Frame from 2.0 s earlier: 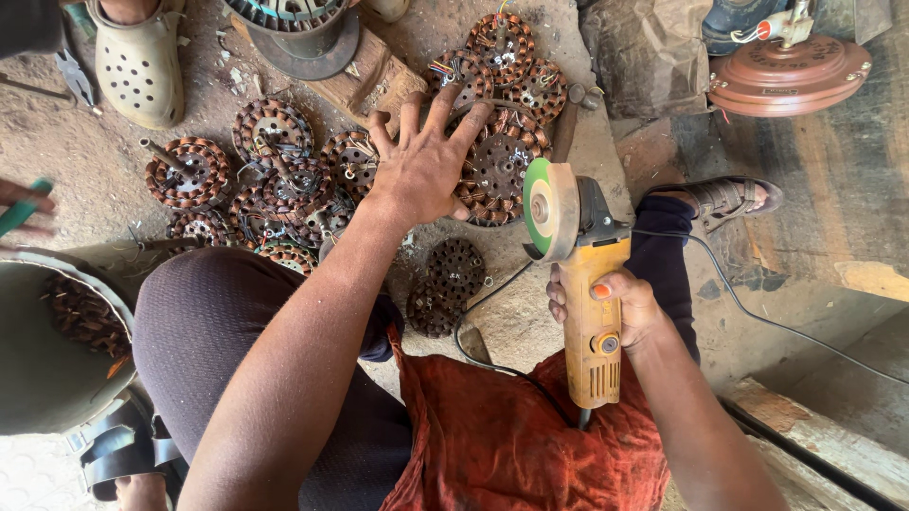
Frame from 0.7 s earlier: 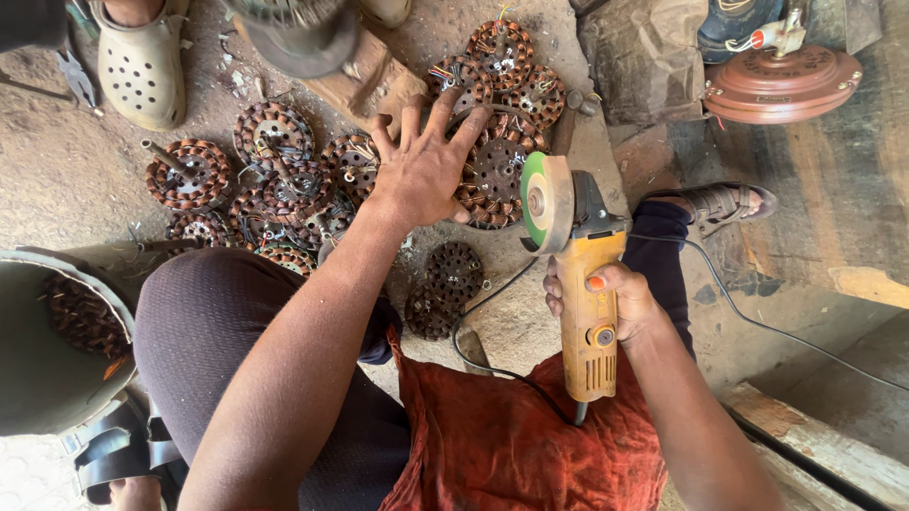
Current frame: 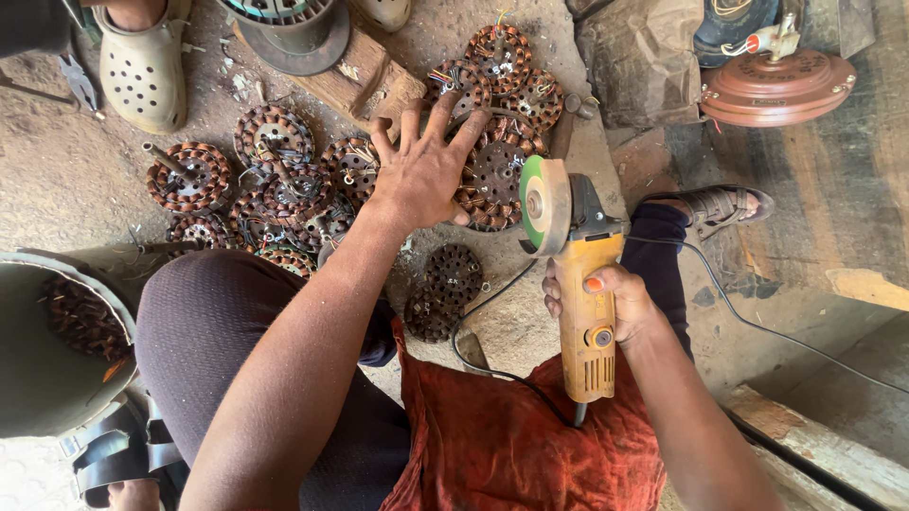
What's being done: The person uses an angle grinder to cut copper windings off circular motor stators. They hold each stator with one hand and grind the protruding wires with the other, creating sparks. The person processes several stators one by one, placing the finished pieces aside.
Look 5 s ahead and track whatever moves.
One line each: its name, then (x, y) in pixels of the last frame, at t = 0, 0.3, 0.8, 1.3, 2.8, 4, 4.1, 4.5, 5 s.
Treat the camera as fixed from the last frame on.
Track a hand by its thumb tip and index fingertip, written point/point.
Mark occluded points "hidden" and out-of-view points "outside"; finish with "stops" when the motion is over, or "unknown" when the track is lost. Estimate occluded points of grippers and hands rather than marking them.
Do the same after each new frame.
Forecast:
yellow angle grinder: (581, 271) (582, 276) (593, 275) (588, 274) (585, 274) (586, 271) (586, 274) (589, 284) (607, 277)
left hand: (459, 230)/(484, 110) (458, 229)/(483, 110) (493, 245)/(447, 114) (472, 243)/(471, 114) (470, 243)/(475, 113) (471, 246)/(475, 113) (471, 246)/(475, 112) (471, 244)/(473, 110) (476, 239)/(471, 109)
right hand: (597, 284)/(560, 261) (598, 289)/(560, 265) (615, 289)/(568, 265) (607, 287)/(564, 262) (603, 287)/(564, 262) (603, 282)/(561, 261) (603, 285)/(560, 266) (607, 294)/(563, 274) (631, 292)/(580, 266)

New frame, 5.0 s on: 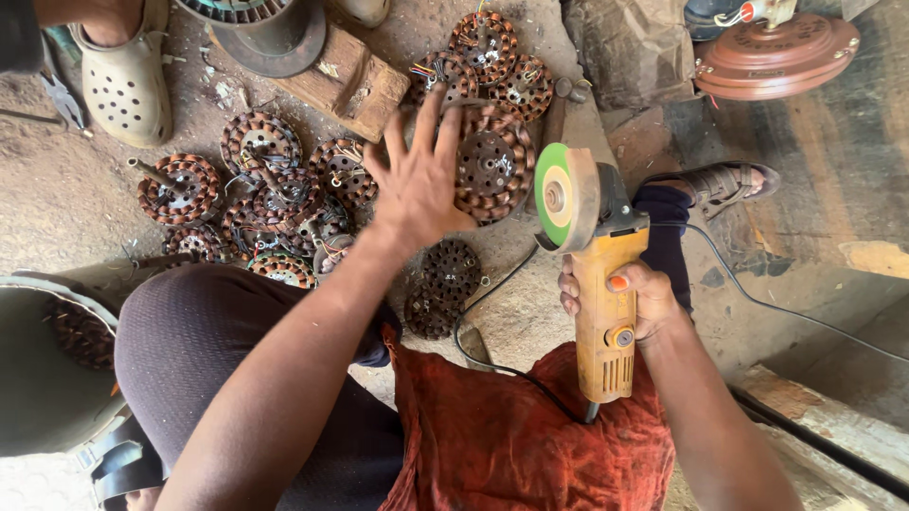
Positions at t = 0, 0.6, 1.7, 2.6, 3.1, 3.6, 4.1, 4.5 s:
yellow angle grinder: (599, 267) (578, 255) (576, 257) (577, 269) (591, 260) (582, 252) (576, 253) (574, 252)
right hand: (624, 282)/(573, 258) (599, 270)/(555, 245) (594, 267)/(553, 248) (594, 281)/(554, 256) (614, 275)/(564, 254) (601, 269)/(557, 244) (593, 269)/(551, 244) (590, 268)/(548, 247)

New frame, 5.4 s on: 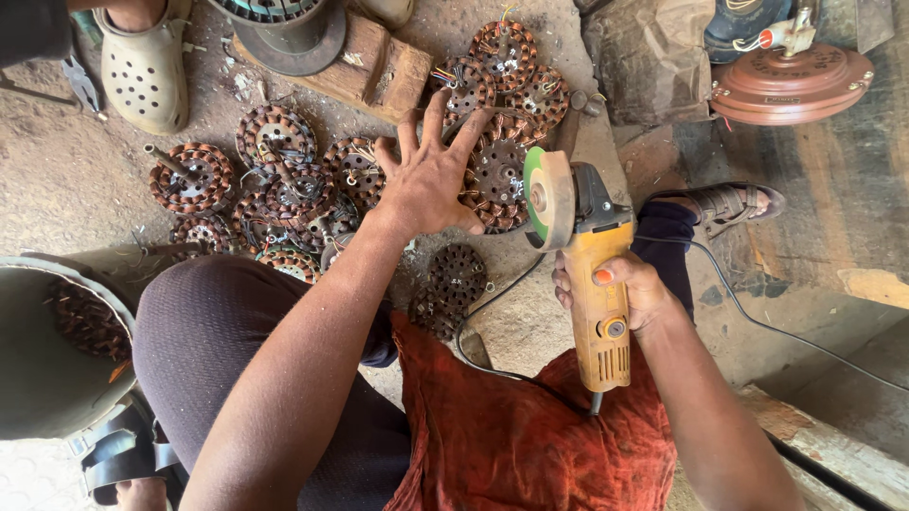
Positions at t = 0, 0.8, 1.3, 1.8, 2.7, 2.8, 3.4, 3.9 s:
yellow angle grinder: (589, 263) (590, 273) (611, 273) (595, 266) (588, 262) (588, 263) (590, 256) (593, 271)
left hand: (472, 242)/(489, 110) (471, 242)/(489, 111) (498, 244)/(448, 116) (473, 235)/(488, 106) stops
right hand: (607, 277)/(565, 254) (605, 289)/(565, 263) (629, 292)/(585, 264) (614, 284)/(570, 257) (606, 280)/(566, 251) (606, 278)/(565, 252) (606, 272)/(566, 246) (610, 286)/(570, 261)

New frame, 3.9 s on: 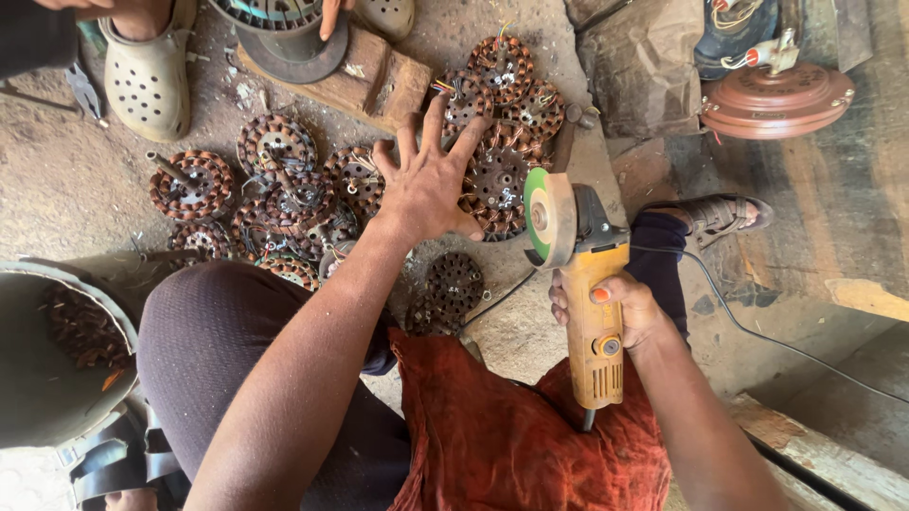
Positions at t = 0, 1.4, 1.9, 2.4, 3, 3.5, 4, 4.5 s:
yellow angle grinder: (587, 281) hidden (625, 301) (623, 296) (589, 281) (583, 277) stops
large copper-wound stator: (498, 180) hidden (530, 165) (536, 159) (507, 176) stops
left hand: (470, 246)/(485, 120) (563, 154)/(564, 6) (548, 195)/(532, 55) (504, 230)/(501, 78) (490, 246)/(483, 106) (486, 246)/(475, 108) stops
right hand: (604, 296)/(565, 271) (628, 247)/(580, 229) (657, 283)/(610, 254) (655, 322)/(597, 280) (607, 295)/(562, 268) (601, 290)/(558, 264) stops

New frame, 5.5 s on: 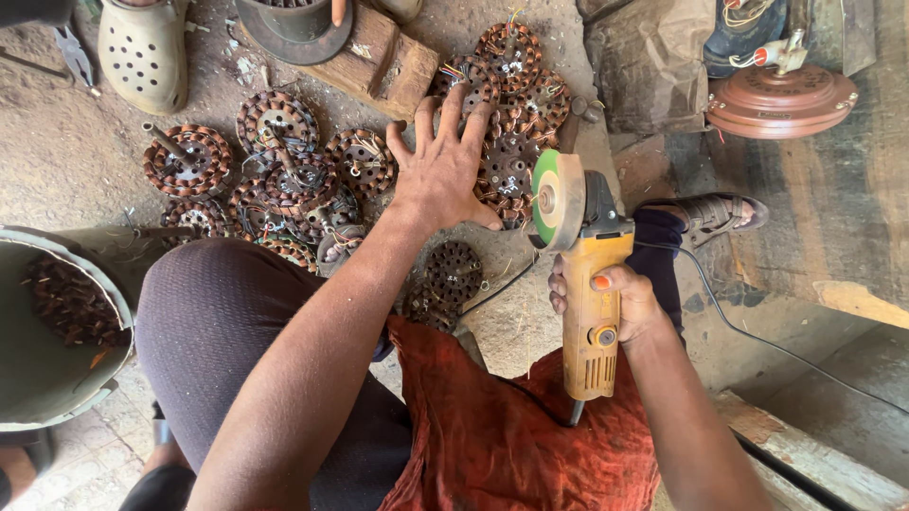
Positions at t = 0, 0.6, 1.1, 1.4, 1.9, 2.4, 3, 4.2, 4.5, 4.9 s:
yellow angle grinder: (587, 268) (622, 285) (617, 289) (616, 301) (616, 300) (617, 294) (618, 319) (661, 308) (651, 315) (643, 307)
large copper-wound stator: (506, 168) (511, 161) (512, 169) (505, 168) (485, 153) (191, 159) (222, 185) (262, 209) stops
dark copper-wound stator: (453, 268) (453, 268) (453, 268) (453, 268) (453, 268) (453, 268) (453, 268) (479, 293) (487, 300) (457, 118)
left hand: (490, 235)/(479, 99) (508, 238)/(460, 103) (493, 236)/(480, 99) (493, 238)/(493, 98) (491, 221)/(460, 78) (203, 220)/(121, 94) (270, 193)/(248, 159) (475, 303)/(469, 300) (467, 306)/(466, 275) (424, 129)/(426, 143)
right hand: (603, 282)/(566, 256) (646, 302)/(596, 273) (643, 305)/(595, 274) (643, 315)/(594, 288) (645, 311)/(600, 283) (636, 305)/(593, 282) (648, 324)/(601, 296) (690, 319)/(644, 297) (683, 327)/(644, 296) (670, 321)/(626, 289)

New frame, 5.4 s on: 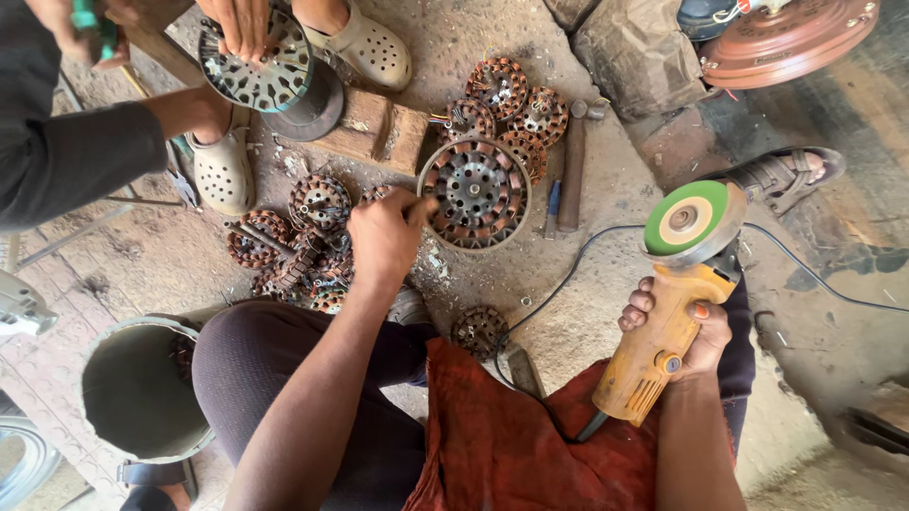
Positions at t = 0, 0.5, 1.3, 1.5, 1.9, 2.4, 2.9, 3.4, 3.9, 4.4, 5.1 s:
yellow angle grinder: (673, 301) (624, 290) (571, 272) (569, 272) (568, 273) (569, 271) (568, 267) (567, 263) (567, 260) (579, 277) (577, 256)
left hand: (438, 208)/(422, 208) (464, 254)/(431, 142) (480, 249)/(431, 131) (479, 250)/(432, 131) (481, 249)/(433, 131) (478, 250)/(434, 134) (480, 249)/(435, 134) (479, 250)/(434, 135) (477, 249)/(434, 135) (478, 247)/(428, 134) (469, 249)/(441, 131)
right hand: (701, 312)/(648, 285) (655, 306)/(602, 280) (591, 282)/(549, 271) (588, 281)/(545, 272) (584, 281)/(545, 268) (586, 279)/(547, 269) (586, 277)/(546, 271) (583, 272)/(546, 267) (581, 268)/(547, 259) (593, 284)/(554, 272) (597, 265)/(554, 258)

